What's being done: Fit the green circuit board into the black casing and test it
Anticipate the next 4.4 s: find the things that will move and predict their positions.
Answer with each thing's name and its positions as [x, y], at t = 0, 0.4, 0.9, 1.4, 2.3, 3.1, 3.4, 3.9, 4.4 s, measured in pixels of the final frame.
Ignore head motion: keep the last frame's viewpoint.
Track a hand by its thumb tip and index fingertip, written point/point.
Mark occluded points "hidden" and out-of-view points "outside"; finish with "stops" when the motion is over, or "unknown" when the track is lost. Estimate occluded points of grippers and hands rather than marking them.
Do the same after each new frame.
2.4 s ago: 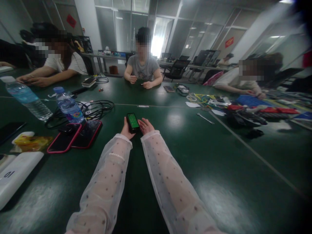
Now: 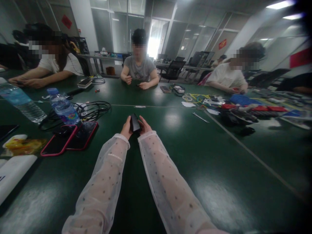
black plastic casing: [135, 125] [139, 122] [139, 118] [133, 120] [130, 123] stops
green circuit board: hidden hidden hidden [143, 121] [144, 121] [143, 118] [133, 117] [130, 118] [128, 121]
left hand: [132, 117]/[135, 119] [142, 120]/[139, 120] [145, 120]/[138, 117] [130, 112]/[136, 115] [123, 117]/[133, 119] [123, 117]/[133, 120] [124, 116]/[136, 118] [124, 117]/[135, 118] [122, 118]/[131, 118]
right hand: [142, 119]/[140, 116] [144, 120]/[140, 118] [145, 120]/[140, 119] [146, 121]/[141, 119] [147, 121]/[140, 118] [146, 117]/[144, 113] [138, 115]/[139, 108] [131, 119]/[131, 112] [145, 119]/[142, 117]

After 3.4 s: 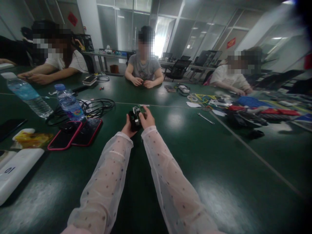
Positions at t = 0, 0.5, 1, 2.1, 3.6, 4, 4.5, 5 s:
black plastic casing: [133, 122] [132, 120] [133, 120] [134, 120] [145, 121] [147, 118] [136, 115] [132, 120]
green circuit board: [138, 115] [134, 115] [133, 119] [134, 119] hidden hidden [149, 121] [149, 121]
left hand: [129, 114]/[140, 116] [129, 114]/[139, 116] [126, 115]/[136, 116] [128, 113]/[139, 116] [148, 120]/[145, 119] [153, 120]/[145, 117] [131, 106]/[140, 110] [125, 114]/[138, 117]
right hand: [143, 113]/[144, 106] [135, 117]/[136, 109] [149, 117]/[147, 115] [152, 119]/[149, 117] [151, 118]/[146, 116] stops

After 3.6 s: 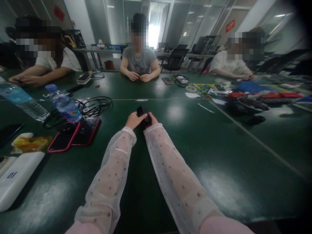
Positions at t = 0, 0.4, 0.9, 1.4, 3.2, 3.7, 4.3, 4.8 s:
black plastic casing: [143, 116] [145, 112] [133, 110] [130, 116] [134, 116] [130, 118] stops
green circuit board: hidden hidden [147, 115] [147, 115] [142, 108] [133, 111] [131, 115] [131, 115]
left hand: [146, 114]/[143, 113] [151, 114]/[143, 111] [127, 101]/[137, 105] [123, 110]/[135, 112] [124, 110]/[137, 112] [125, 110]/[137, 110] [124, 111]/[135, 112] [124, 111]/[134, 112]
right hand: [149, 112]/[144, 111] [149, 113]/[143, 111] [151, 113]/[144, 110] [151, 113]/[144, 110] [144, 104]/[146, 100] [134, 110]/[135, 103] [145, 107]/[143, 105] [151, 113]/[147, 111]

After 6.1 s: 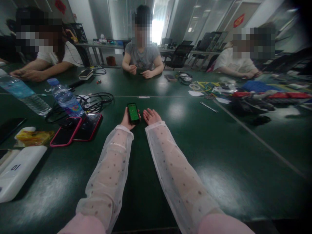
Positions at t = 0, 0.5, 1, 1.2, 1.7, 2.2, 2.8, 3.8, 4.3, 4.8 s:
black plastic casing: [134, 113] [138, 116] [138, 116] [138, 115] [140, 114] [146, 112] [148, 110] [137, 111] [132, 112] [134, 113]
green circuit board: [134, 112] [138, 114] [138, 115] [138, 114] hidden hidden hidden [149, 112] stops
left hand: [127, 107]/[139, 110] [131, 106]/[143, 110] [132, 106]/[144, 110] [130, 106]/[142, 109] [139, 108]/[141, 111] [153, 115]/[146, 112] [155, 114]/[147, 106] unknown
right hand: [152, 110]/[149, 109] [142, 115]/[143, 107] [140, 116]/[142, 107] [149, 109]/[147, 107] [153, 109]/[149, 108] [151, 108]/[144, 109] [154, 107]/[146, 109] [155, 110]/[148, 107] stops

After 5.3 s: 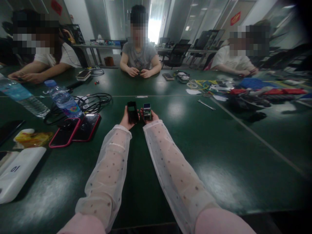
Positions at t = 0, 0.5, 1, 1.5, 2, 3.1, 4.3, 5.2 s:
black plastic casing: [133, 112] [133, 112] [133, 113] [134, 113] [133, 114] [131, 112] [132, 113] [143, 114]
green circuit board: [147, 112] [147, 112] [146, 112] [141, 106] [137, 109] [130, 111] [132, 111] hidden
left hand: [126, 106]/[138, 110] [126, 106]/[138, 109] [126, 106]/[138, 110] [126, 106]/[139, 109] [129, 106]/[140, 108] [125, 109]/[135, 109] [127, 107]/[139, 109] [144, 111]/[142, 111]
right hand: [150, 110]/[145, 107] [150, 110]/[145, 107] [150, 108]/[145, 107] [146, 101]/[146, 98] [138, 106]/[140, 101] [151, 110]/[147, 109] [150, 110]/[146, 109] [150, 109]/[145, 107]

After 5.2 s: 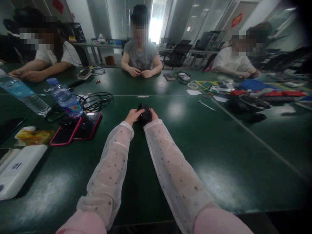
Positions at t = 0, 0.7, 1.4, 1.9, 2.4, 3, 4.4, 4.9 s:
black plastic casing: [144, 113] [147, 109] [134, 109] [135, 113] [138, 114] [138, 114] [135, 113] [133, 113]
green circuit board: hidden hidden [149, 113] [149, 113] [148, 113] [148, 113] [138, 106] [133, 111]
left hand: [145, 110]/[143, 111] [152, 112]/[143, 103] [127, 103]/[140, 105] [128, 107]/[140, 109] [129, 106]/[143, 109] [129, 106]/[143, 109] [129, 107]/[141, 108] [127, 108]/[137, 108]
right hand: [151, 109]/[146, 107] [152, 109]/[144, 109] [152, 110]/[145, 106] [152, 110]/[145, 107] [151, 109]/[143, 108] [151, 109]/[143, 108] [137, 107]/[138, 100] [150, 104]/[149, 102]

